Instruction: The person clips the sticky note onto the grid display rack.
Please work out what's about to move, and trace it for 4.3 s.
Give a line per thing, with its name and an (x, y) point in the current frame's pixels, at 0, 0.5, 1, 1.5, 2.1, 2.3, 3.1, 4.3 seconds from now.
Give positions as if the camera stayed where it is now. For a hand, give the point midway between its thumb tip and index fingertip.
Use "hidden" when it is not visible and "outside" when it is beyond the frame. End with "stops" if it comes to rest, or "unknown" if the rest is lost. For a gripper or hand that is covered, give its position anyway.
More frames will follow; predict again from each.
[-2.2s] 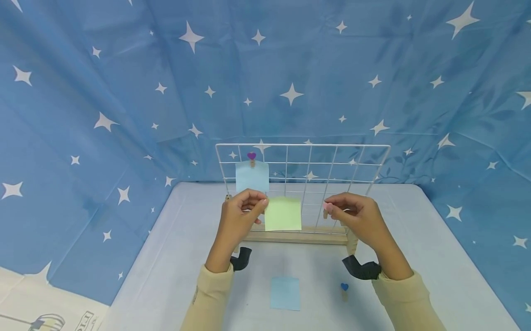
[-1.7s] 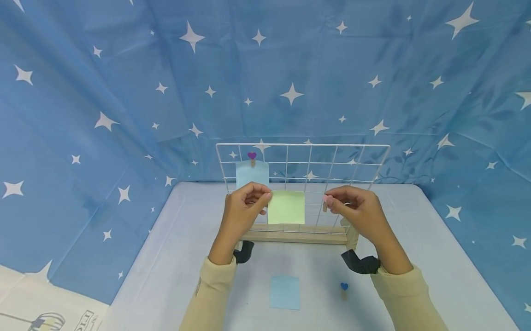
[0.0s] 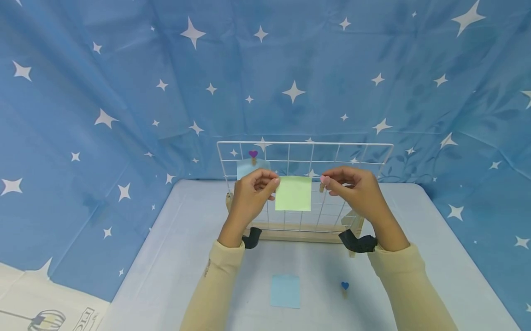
green sticky note: (294, 193) (296, 189) (297, 186) (298, 184) (298, 180) (298, 178) stops
pink heart clothespin: (322, 184) (321, 177) (317, 172) (315, 169) (311, 164) (310, 163) (302, 159) (300, 158)
left hand: (284, 180) (286, 176) (287, 172) (287, 171) (287, 167) (287, 166) (288, 162) (285, 173)
right hand: (327, 180) (326, 173) (323, 169) (321, 164) (318, 161) (318, 159) (309, 154) (321, 167)

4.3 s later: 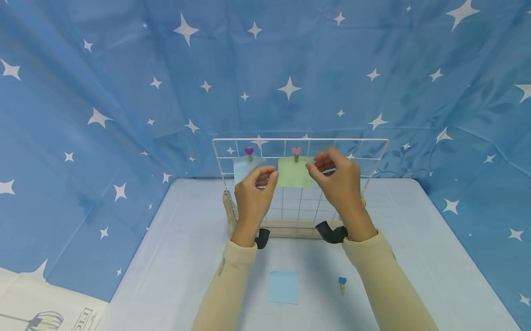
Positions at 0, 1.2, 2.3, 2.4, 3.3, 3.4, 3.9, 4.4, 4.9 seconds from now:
left hand: (281, 171) (279, 191) (279, 203) (279, 204) (281, 216) (281, 217) (281, 223) (282, 230) (283, 235)
right hand: (316, 164) (322, 189) (336, 202) (337, 203) (341, 214) (341, 215) (343, 220) (345, 225) (348, 232)

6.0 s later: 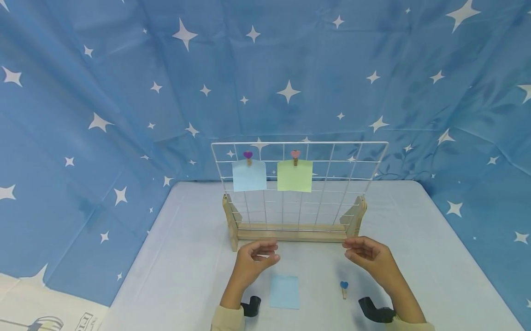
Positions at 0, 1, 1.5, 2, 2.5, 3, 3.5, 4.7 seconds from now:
light blue sticky note: (285, 291) (285, 291) (285, 291) (285, 291) (285, 291) (285, 291) (286, 291) (287, 274)
blue heart clothespin: (344, 290) (344, 290) (344, 290) (344, 290) (344, 290) (345, 294) (346, 290) (354, 259)
left hand: (281, 251) (282, 258) (280, 263) (279, 266) (278, 272) (278, 279) (277, 277) (281, 262)
right hand: (349, 248) (350, 256) (350, 266) (350, 270) (348, 280) (348, 287) (351, 287) (360, 259)

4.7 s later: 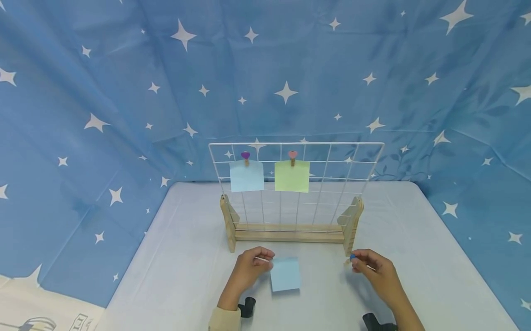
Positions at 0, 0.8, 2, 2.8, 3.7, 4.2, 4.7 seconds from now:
light blue sticky note: (285, 274) (288, 266) (297, 254) (301, 249) (306, 243) (308, 236) (309, 230)
blue heart clothespin: (351, 259) (353, 248) (356, 238) (358, 232) (360, 226) (358, 222) (358, 218)
left hand: (278, 262) (282, 252) (289, 239) (292, 235) (297, 229) (299, 221) (300, 214)
right hand: (356, 259) (359, 247) (362, 236) (365, 230) (368, 226) (366, 222) (366, 220)

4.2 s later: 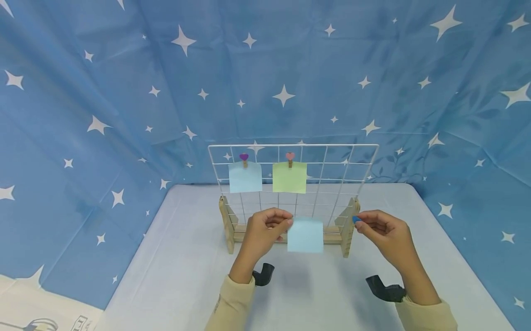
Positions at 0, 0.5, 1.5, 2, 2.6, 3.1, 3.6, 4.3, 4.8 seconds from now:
light blue sticky note: (305, 235) (306, 229) (312, 218) (315, 213) (319, 207) (325, 200) (329, 196) (333, 191) (335, 188)
blue heart clothespin: (354, 222) (354, 217) (356, 209) (358, 203) (360, 198) (361, 193) (362, 188) (361, 179) (360, 176)
left hand: (296, 221) (297, 215) (303, 204) (306, 200) (311, 192) (316, 186) (319, 182) (324, 177) (326, 174)
right hand: (362, 222) (362, 220) (365, 210) (368, 203) (369, 197) (370, 192) (372, 186) (369, 177) (368, 172)

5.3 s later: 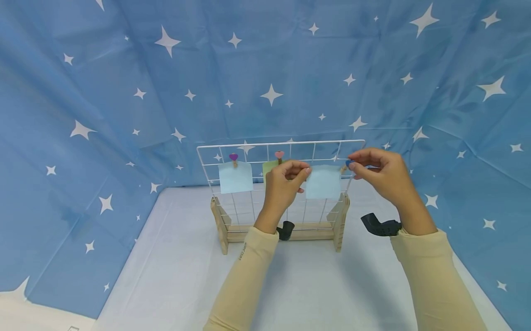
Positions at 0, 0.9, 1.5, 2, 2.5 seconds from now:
light blue sticky note: (324, 182) (324, 175) stops
blue heart clothespin: (346, 166) (338, 158) (328, 157) stops
left hand: (315, 169) (316, 162) (316, 162) (315, 161) (298, 172)
right hand: (354, 163) (349, 155) (337, 153) (333, 152) (342, 158)

